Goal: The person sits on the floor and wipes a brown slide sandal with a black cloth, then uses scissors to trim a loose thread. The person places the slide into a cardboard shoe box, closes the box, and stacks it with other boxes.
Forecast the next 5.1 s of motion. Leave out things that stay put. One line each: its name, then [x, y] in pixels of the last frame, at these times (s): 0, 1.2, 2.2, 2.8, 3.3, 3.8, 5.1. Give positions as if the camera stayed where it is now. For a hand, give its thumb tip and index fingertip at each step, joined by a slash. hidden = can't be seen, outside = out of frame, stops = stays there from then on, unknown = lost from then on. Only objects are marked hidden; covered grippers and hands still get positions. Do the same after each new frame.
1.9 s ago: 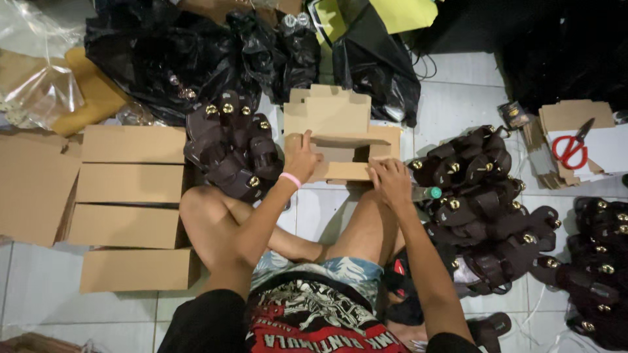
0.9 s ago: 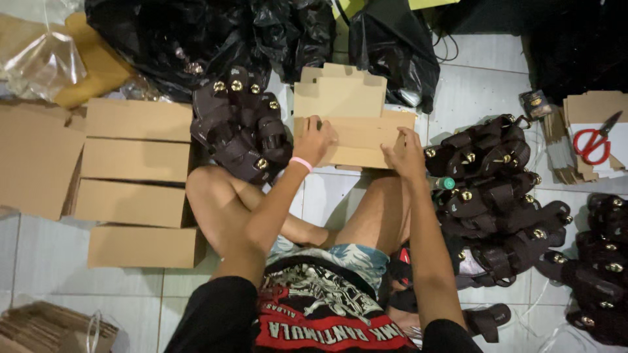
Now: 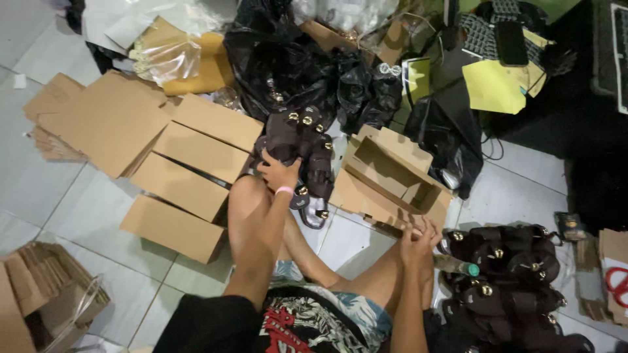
brown cardboard shoe box: [390, 183] [388, 170] [382, 185] [382, 185] [382, 187] [384, 190] [379, 192]
brown slide sandal with gold buckle: [283, 139] [335, 252] [370, 177] [362, 185] hidden hidden hidden
brown slide sandal with gold buckle: [284, 131] [349, 242] [402, 218] [413, 229] [382, 194] [380, 195] [378, 190]
left hand: [301, 157]/[260, 146] [316, 270]/[314, 232] [375, 202]/[402, 182] [388, 181]/[390, 177] [357, 181]/[383, 170] [353, 178]/[367, 179] [350, 188]/[351, 166]
right hand: [407, 226]/[423, 218] [439, 172]/[438, 173] [420, 233]/[412, 228] [426, 257]/[429, 246] [414, 222]/[394, 204] [398, 218]/[398, 208] [401, 212]/[419, 193]

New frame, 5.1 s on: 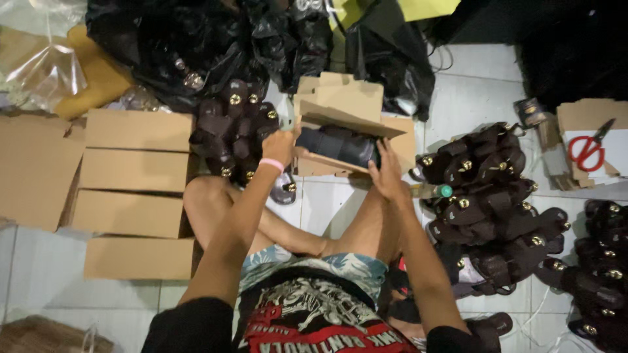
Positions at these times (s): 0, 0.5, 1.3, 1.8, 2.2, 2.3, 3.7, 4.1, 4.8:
brown cardboard shoe box: [339, 145] [337, 139] [339, 143] [337, 142] [337, 144] [337, 145] [120, 123] stops
brown cardboard shoe box: hidden hidden hidden hidden hidden hidden [354, 145] [353, 146] [337, 155]
left hand: [308, 151]/[302, 127] [311, 150]/[303, 124] [322, 158]/[328, 149] [315, 163]/[329, 151] [315, 162]/[326, 149] [313, 163]/[319, 157] [121, 132]/[91, 140] [324, 151]/[298, 121] [303, 165]/[271, 139]
right hand: [367, 157]/[378, 132] [333, 113]/[343, 79] [346, 163]/[338, 143] [367, 178]/[349, 161] [371, 180]/[351, 161] [367, 182]/[354, 159] [345, 186]/[346, 174] [388, 127]/[422, 119] [373, 138]/[386, 152]

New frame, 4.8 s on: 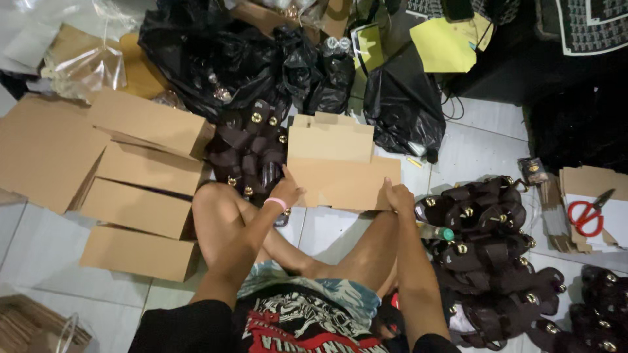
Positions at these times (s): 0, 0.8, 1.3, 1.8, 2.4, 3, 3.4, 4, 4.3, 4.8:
brown cardboard shoe box: [343, 183] [351, 177] [337, 180] [342, 183] [336, 186] [340, 187] [345, 185] [348, 180] [346, 178] [340, 168]
left hand: [310, 187]/[283, 158] [323, 205]/[323, 186] [303, 178]/[293, 150] [313, 179]/[318, 170] [316, 177]/[319, 149] [314, 188]/[317, 170] [321, 182]/[327, 172] [325, 186]/[321, 167] [317, 171]/[312, 158] [314, 134]/[313, 138]
right hand: [380, 172]/[391, 188] [364, 210]/[370, 196] [332, 191]/[348, 189] [370, 186]/[383, 177] [368, 208]/[370, 194] [366, 196]/[367, 192] [389, 183]/[386, 168] [362, 179]/[371, 159] [365, 176]/[371, 158] [363, 188]/[361, 169]

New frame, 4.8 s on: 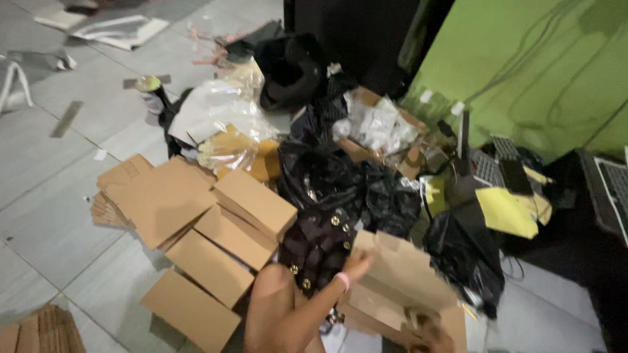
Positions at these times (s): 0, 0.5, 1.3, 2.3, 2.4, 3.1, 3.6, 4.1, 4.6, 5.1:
brown cardboard shoe box: [397, 289] [395, 296] [400, 299] [403, 301] [403, 301] [403, 301] [403, 301] [395, 306] [394, 304] [404, 294]
brown slide sandal with gold buckle: hidden [309, 259] [312, 240] [380, 320] [392, 317] [399, 316] [397, 311] [394, 306] [392, 301] [392, 301]
brown slide sandal with gold buckle: hidden [315, 243] [327, 227] outside outside outside [435, 331] [404, 316] [405, 300] [405, 300]
left hand: [382, 249]/[376, 253] [320, 267]/[306, 257] [308, 254]/[310, 245] [361, 339]/[371, 342] [367, 333]/[378, 335] [380, 328]/[402, 305] [379, 326]/[393, 303] [361, 311]/[368, 297] [346, 299]/[347, 278] [354, 288]/[368, 276]
right hand: [412, 319]/[413, 299] [416, 347]/[430, 329] outside/[440, 351] outside outside outside [464, 344]/[478, 332] [423, 334]/[427, 321] [437, 335]/[448, 320] [433, 347]/[443, 320]

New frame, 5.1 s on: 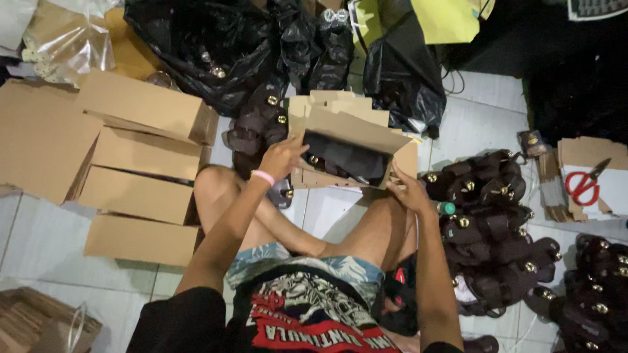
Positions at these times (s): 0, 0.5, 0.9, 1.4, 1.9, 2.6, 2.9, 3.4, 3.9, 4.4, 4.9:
brown cardboard shoe box: [348, 149] [347, 150] [348, 153] [348, 148] [344, 151] [346, 155] [346, 155] [345, 155] [344, 153] [328, 151] [235, 188]
left hand: [300, 160]/[311, 144] [304, 151]/[308, 148] [311, 167]/[312, 135] [316, 166]/[306, 126] [315, 165]/[306, 126] [311, 167]/[303, 134] [316, 175]/[326, 166] [324, 179]/[329, 167] [320, 172]/[329, 163] [316, 184]/[304, 170] [230, 193]/[215, 184]
right hand: [385, 183]/[391, 157] [380, 183]/[388, 152] [368, 180]/[385, 150] [369, 171]/[374, 152] [339, 128]/[346, 85] [354, 182]/[345, 161] [357, 182]/[350, 161] [357, 185]/[352, 166] [371, 190]/[354, 168] [343, 174]/[345, 135] [286, 214]/[296, 172]

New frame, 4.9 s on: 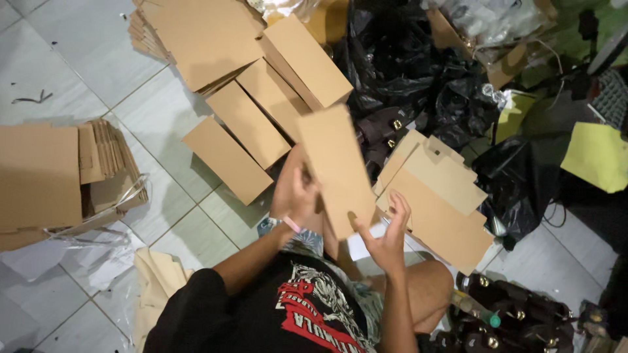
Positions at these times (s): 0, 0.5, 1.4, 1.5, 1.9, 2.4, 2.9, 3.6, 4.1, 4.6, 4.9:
brown cardboard shoe box: [336, 172] [278, 90] [287, 88] stops
brown cardboard shoe box: [437, 221] [437, 221] [438, 218] [436, 218] [433, 214] [437, 208] [433, 209] [437, 210] [435, 212] stops
left hand: [320, 172]/[310, 157] [259, 84]/[256, 82] [394, 203]/[411, 206] [400, 210]/[410, 218] [404, 219]/[413, 222] [405, 174]/[403, 154] [396, 206]/[408, 193] [402, 195]/[420, 180] [419, 203]/[424, 198] [393, 213]/[402, 197] [399, 201]/[404, 187]
right hand: [358, 221]/[393, 194] [363, 255]/[375, 242] [353, 252]/[359, 241] [355, 251]/[361, 242] [364, 246]/[372, 232] [426, 231]/[433, 230] [429, 216]/[433, 223] [428, 240]/[436, 233] [459, 233]/[462, 224] [441, 236]/[460, 228] [430, 232]/[451, 227]

